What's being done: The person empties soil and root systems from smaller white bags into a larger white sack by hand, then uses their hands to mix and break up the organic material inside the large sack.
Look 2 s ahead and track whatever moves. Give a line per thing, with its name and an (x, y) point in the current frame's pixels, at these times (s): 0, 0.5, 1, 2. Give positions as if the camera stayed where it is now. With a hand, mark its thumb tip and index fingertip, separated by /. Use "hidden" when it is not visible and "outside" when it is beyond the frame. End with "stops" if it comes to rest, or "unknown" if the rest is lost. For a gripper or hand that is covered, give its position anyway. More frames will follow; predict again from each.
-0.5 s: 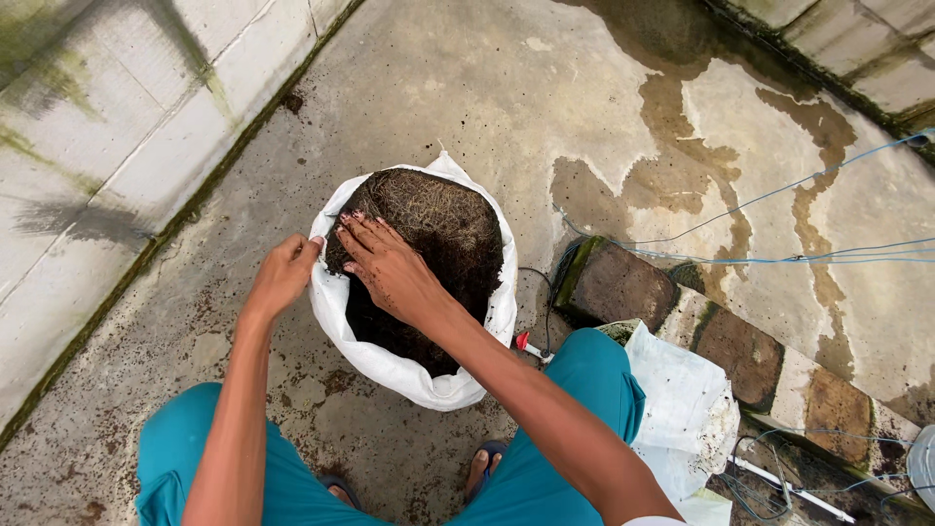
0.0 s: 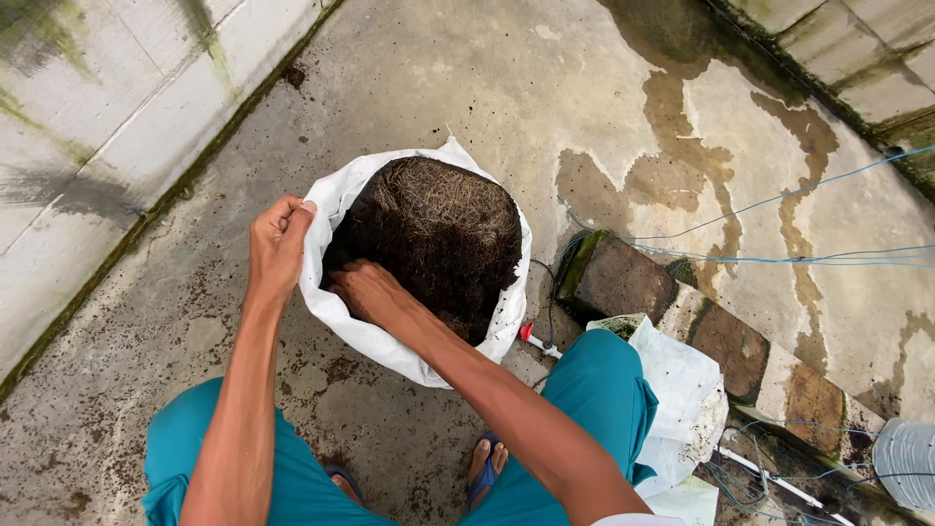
left hand: (307, 213)/(313, 229) (309, 196)/(316, 212) (317, 197)/(320, 219) (408, 181)/(366, 158)
right hand: (320, 289)/(345, 304) (370, 218)/(381, 170) (333, 224)/(344, 214) (440, 248)/(445, 180)

